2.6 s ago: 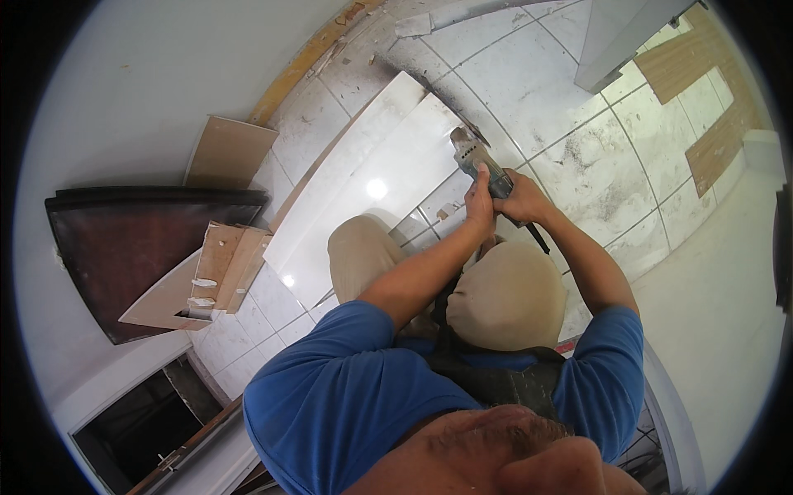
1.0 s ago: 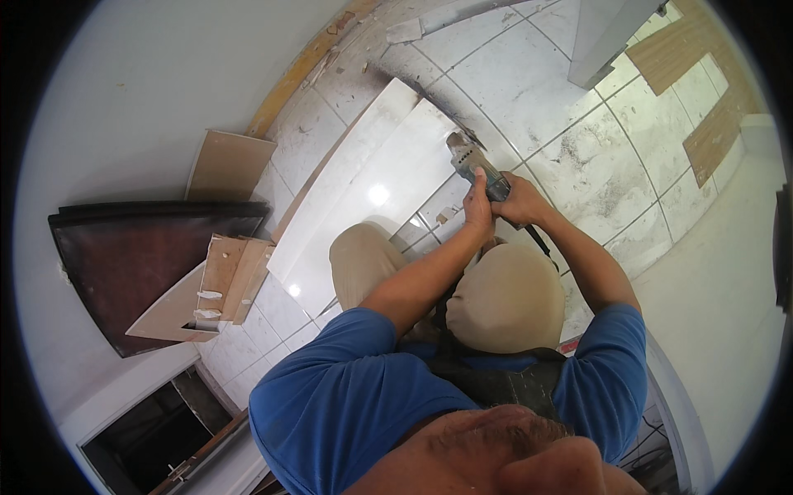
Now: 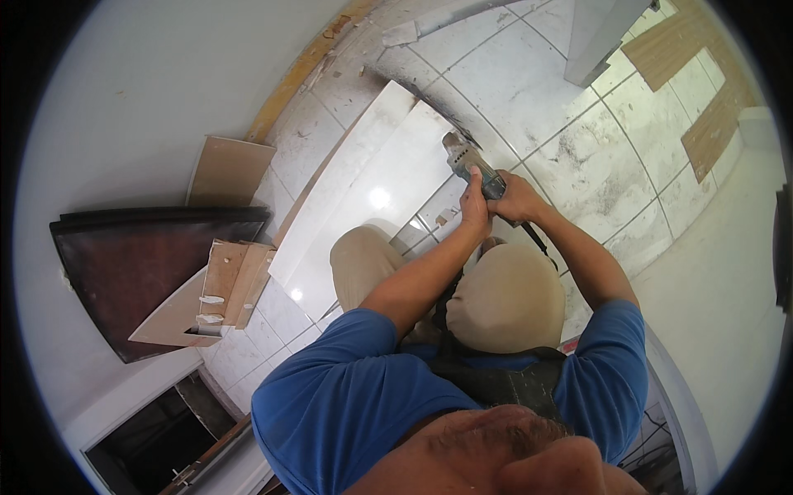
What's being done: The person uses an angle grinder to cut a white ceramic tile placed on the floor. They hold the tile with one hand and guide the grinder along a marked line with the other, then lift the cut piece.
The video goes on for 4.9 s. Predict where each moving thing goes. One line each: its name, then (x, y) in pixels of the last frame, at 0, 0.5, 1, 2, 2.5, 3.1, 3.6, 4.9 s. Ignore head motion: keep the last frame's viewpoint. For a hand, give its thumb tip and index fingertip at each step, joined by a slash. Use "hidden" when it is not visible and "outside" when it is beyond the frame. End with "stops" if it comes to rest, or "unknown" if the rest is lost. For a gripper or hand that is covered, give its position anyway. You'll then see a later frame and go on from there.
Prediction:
teal angle grinder: (473, 166) (475, 167) (477, 169) (502, 126) (498, 149) (520, 143) (513, 145) (463, 153)
left hand: (471, 167)/(489, 174) (473, 169)/(490, 174) (477, 172)/(493, 179) (526, 214)/(504, 172) (510, 173)/(512, 174) (432, 199)/(414, 148) (424, 189)/(408, 140) (474, 164)/(470, 160)
right hand: (486, 205)/(494, 189) (489, 206)/(497, 189) (491, 210)/(499, 191) (500, 164)/(504, 148) (503, 191)/(508, 168) (521, 183)/(527, 158) (515, 184)/(518, 158) (482, 191)/(488, 169)

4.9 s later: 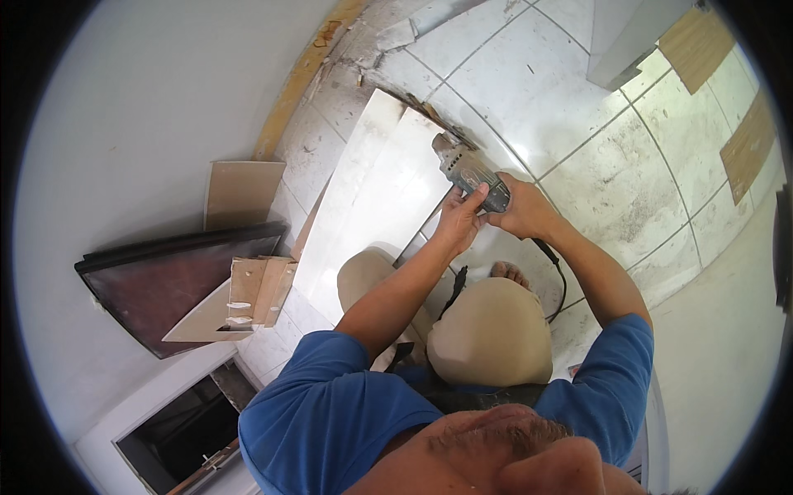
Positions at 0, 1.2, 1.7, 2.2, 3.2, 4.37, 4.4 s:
teal angle grinder: (470, 172) (469, 171) (472, 175) (476, 176) (479, 180) (485, 149) (484, 147)
left hand: (481, 185)/(479, 176) (482, 184)/(481, 176) (485, 184)/(484, 178) (489, 188)/(487, 179) (493, 192)/(492, 185) (516, 239)/(490, 192) (515, 237)/(488, 190)
right hand: (488, 218)/(497, 190) (487, 220)/(494, 189) (491, 220)/(497, 192) (494, 224)/(499, 192) (498, 228)/(504, 201) (486, 194)/(492, 171) (485, 194)/(491, 170)

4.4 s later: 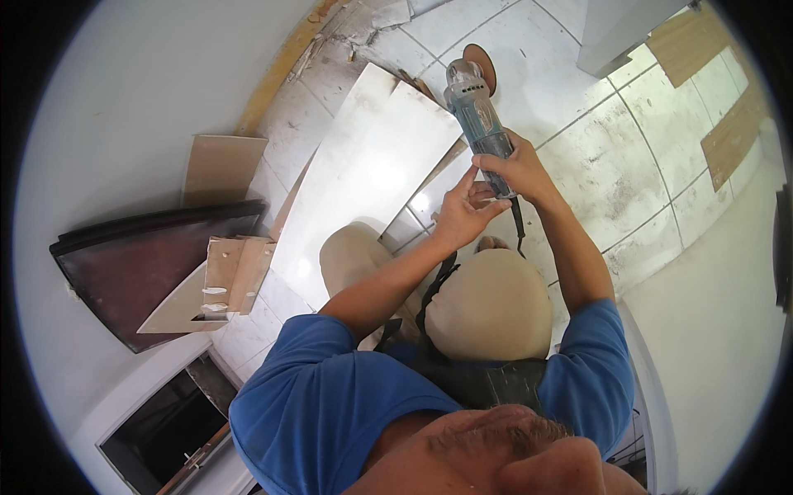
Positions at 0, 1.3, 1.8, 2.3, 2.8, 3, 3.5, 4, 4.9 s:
teal angle grinder: (477, 116) (473, 141) (533, 180) (577, 260) (541, 383) (544, 407) (514, 423) (510, 423) hidden
long white tile with brown reverse side: (358, 182) (358, 182) (364, 180) (353, 196) (358, 185) (363, 185) (357, 188) (360, 195) (356, 202)
left hand: (505, 205)/(477, 160) (451, 145)/(474, 154) (428, 206)/(415, 154) (408, 205)/(405, 153) (395, 212)/(383, 164) (397, 213)/(388, 164) (392, 212)/(379, 164) (399, 219)/(382, 164) (400, 227)/(383, 176)
right hand: (477, 159)/(482, 139) (475, 193)/(476, 162) (519, 226)/(535, 194) (535, 299)/(569, 267) (500, 387)/(526, 384) (521, 398)/(531, 403) (498, 416)/(499, 428) (498, 410)/(499, 430) (554, 277)/(562, 266)

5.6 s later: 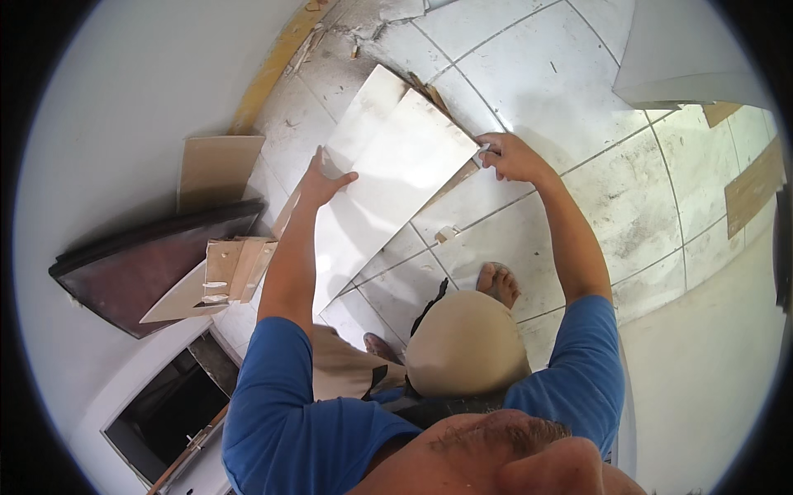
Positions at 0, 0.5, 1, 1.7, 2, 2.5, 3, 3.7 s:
long white tile with brown reverse side: (368, 186) (374, 184) (365, 193) (318, 274) (285, 342) outside outside hidden
left hand: (356, 177)/(315, 148) (350, 176)/(311, 144) (327, 196)/(317, 183) (262, 333)/(261, 322) (222, 396)/(225, 366) (166, 463)/(156, 446) (138, 473)/(129, 446) unknown
right hand: (484, 155)/(478, 144) (502, 163)/(505, 155) (443, 211)/(449, 195) (381, 272)/(377, 232) (447, 380)/(455, 316) unknown

